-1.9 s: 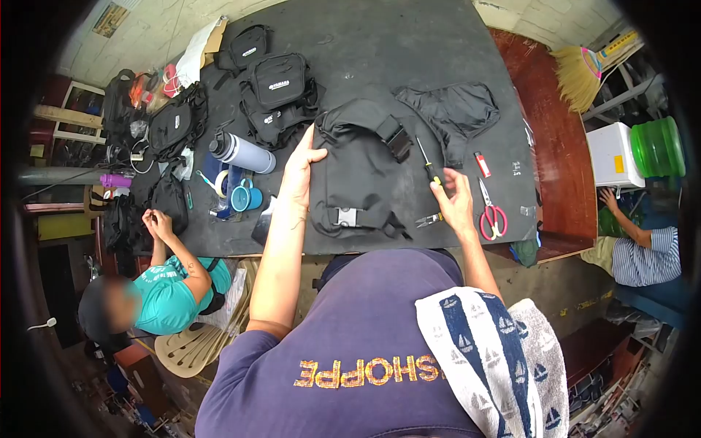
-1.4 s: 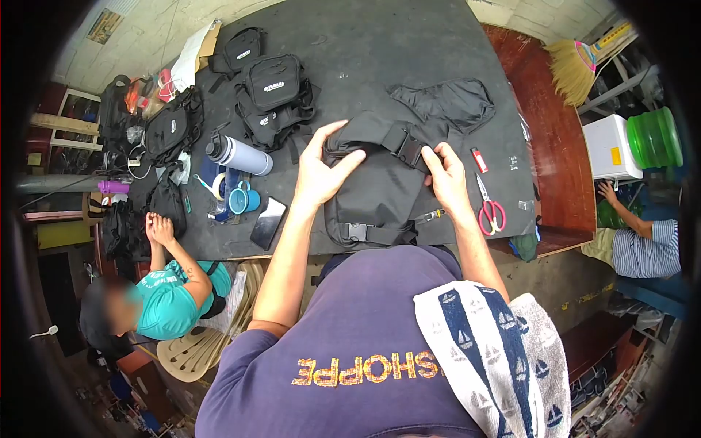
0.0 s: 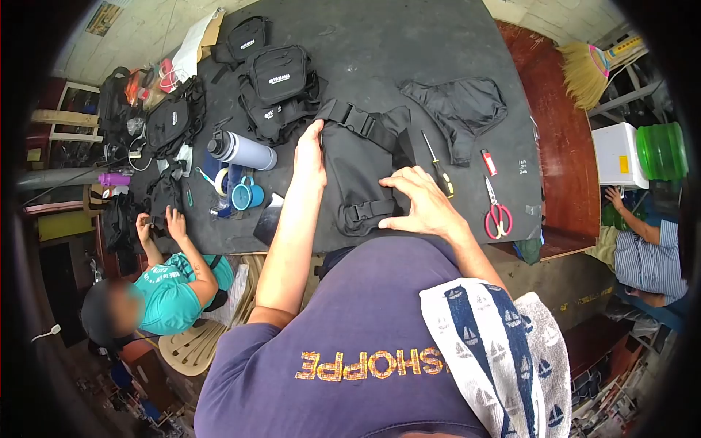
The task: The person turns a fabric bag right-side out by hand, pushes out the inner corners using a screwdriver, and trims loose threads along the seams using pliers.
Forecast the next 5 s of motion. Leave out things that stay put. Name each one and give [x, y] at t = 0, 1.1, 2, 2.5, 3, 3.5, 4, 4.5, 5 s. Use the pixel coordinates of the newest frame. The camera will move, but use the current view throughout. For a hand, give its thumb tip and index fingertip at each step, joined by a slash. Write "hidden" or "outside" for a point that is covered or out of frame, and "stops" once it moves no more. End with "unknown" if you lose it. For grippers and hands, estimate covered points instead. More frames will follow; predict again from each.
black Yamaha fabric bag: [361, 170] [382, 176] [378, 173] [379, 172] [366, 146] [378, 144] [369, 144] [363, 142] [361, 151]
left hand: [315, 121]/[330, 118] [343, 140]/[348, 166] [341, 168]/[340, 176] [346, 173]/[346, 168] [356, 172]/[353, 179] [357, 172]/[357, 166] [366, 173]/[372, 158] [378, 164]/[377, 153] [371, 173]/[375, 163]
right hand: [387, 219]/[385, 182] [394, 200]/[386, 210] [395, 187]/[394, 194] [395, 191]/[390, 191] [381, 175]/[379, 163] [394, 186]/[392, 175] [408, 175]/[406, 161] [438, 217]/[441, 202] [435, 224]/[437, 209]

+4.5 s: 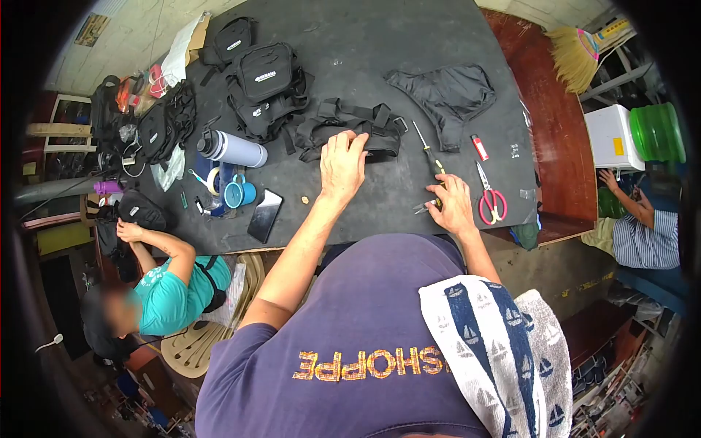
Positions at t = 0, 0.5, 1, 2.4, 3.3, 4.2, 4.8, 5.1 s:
black Yamaha fabric bag: [348, 131] [348, 141] [352, 148] [357, 169] [365, 205] [364, 226] stops
small yellow-handled pliers: [427, 206] [425, 205] [429, 204] [416, 188] [435, 224] [403, 268] [402, 273] [396, 269]
left hand: [365, 153]/[364, 142] [360, 163]/[362, 152] [364, 186]/[366, 177] [377, 211]/[376, 195] [374, 222]/[373, 221] [389, 250]/[388, 250] [385, 255]/[382, 255] [386, 254]/[384, 254]
right hand: [430, 204]/[431, 188] [427, 211]/[428, 196] [426, 208]/[429, 202] [429, 200]/[438, 196] [441, 197]/[444, 196] [392, 238]/[396, 234] stops

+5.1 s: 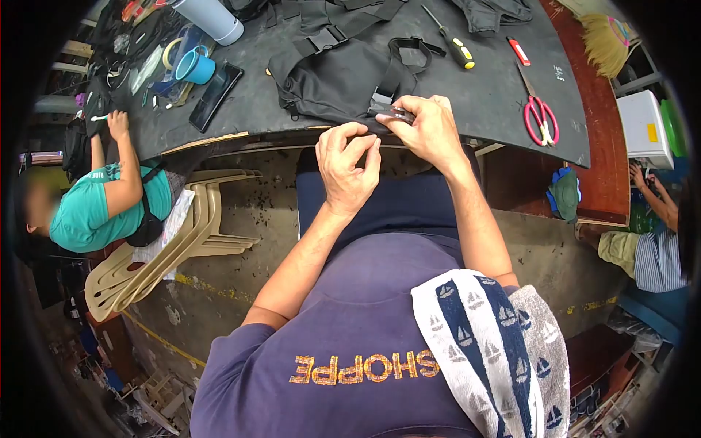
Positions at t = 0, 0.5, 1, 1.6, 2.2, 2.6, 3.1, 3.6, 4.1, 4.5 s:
small yellow-handled pliers: [396, 114] [397, 111] [399, 136] [408, 132] [417, 129] [417, 118] [384, 116] [397, 135] hidden hidden
right hand: [384, 116]/[399, 114] [384, 116]/[398, 115] [399, 146]/[406, 136] [394, 146]/[396, 136] [404, 136]/[408, 119] [408, 124]/[412, 108] [377, 127]/[384, 118] [386, 137]/[392, 123] [387, 147]/[387, 138] [387, 143]/[385, 136]

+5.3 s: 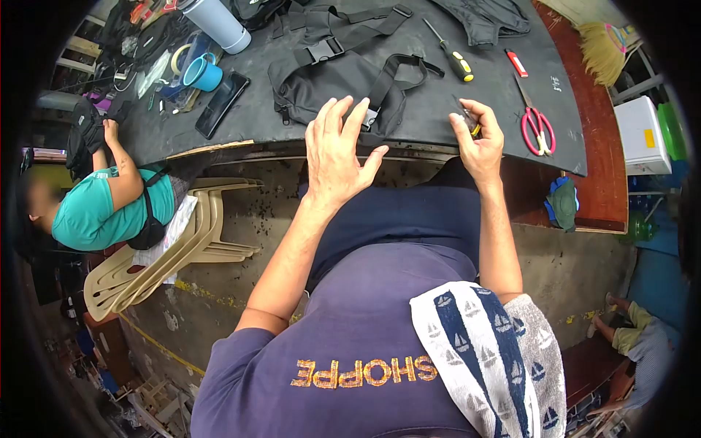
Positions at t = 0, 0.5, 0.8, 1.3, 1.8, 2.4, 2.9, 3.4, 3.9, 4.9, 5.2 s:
black Yamaha fabric bag: [334, 88] [328, 83] [345, 28] [387, 90] stops
small yellow-handled pliers: [468, 119] [469, 113] [474, 109] [472, 113] [462, 125] [418, 160] [407, 162] hidden hidden [418, 162] [429, 171]
left hand: [381, 145]/[366, 111] [409, 91]/[392, 86] [285, 23]/[304, 31] [360, 144]/[375, 152] [366, 148]/[368, 138] [376, 173]/[376, 166] [376, 174]/[375, 168] [376, 174]/[373, 169] [380, 169]/[370, 168] [383, 173]/[376, 171] [397, 176]/[387, 173]
right hand: [452, 115]/[460, 104] [455, 109]/[462, 99] [461, 106]/[467, 98] [459, 106]/[465, 97] [442, 122]/[452, 108] [403, 164]/[410, 149] [398, 171]/[402, 160] [398, 170]/[402, 158] [397, 170]/[401, 158] [407, 167]/[416, 154] [418, 173]/[426, 158]

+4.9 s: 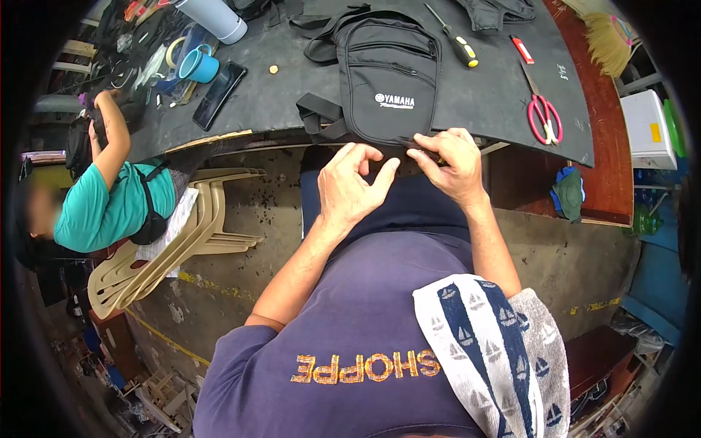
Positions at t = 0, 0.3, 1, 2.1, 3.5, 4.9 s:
small yellow-handled pliers: [422, 150] [433, 159] [433, 160] hidden [437, 151] [444, 150]
left hand: [385, 161]/[378, 159] [400, 164]/[390, 161] [402, 161]/[392, 163] [402, 166]/[397, 158] [372, 149]/[378, 144] [381, 137]/[395, 117]

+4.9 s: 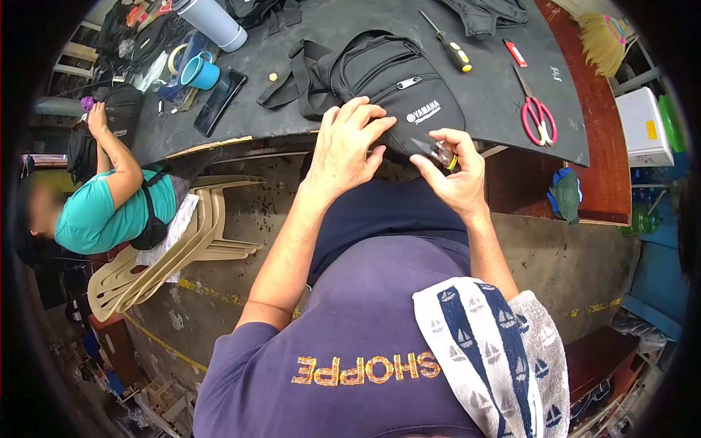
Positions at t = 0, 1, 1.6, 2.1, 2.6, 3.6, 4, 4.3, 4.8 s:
black Yamaha fabric bag: [394, 93] [375, 88] stops
small yellow-handled pliers: [439, 153] [435, 123] [435, 124] [434, 123] [433, 132] [423, 138] stops
left hand: [378, 141]/[391, 122] [386, 137]/[387, 124] [389, 110]/[386, 110] [365, 122]/[365, 111] [368, 119]/[371, 112] [375, 144]/[376, 138] [378, 151]/[381, 146] [382, 157]/[384, 157] [278, 346]/[299, 299]
right hand: [416, 158]/[436, 135] [417, 126]/[431, 113] [418, 127]/[431, 113] [418, 126]/[430, 114] [411, 136]/[429, 119] [405, 147]/[420, 128] stops

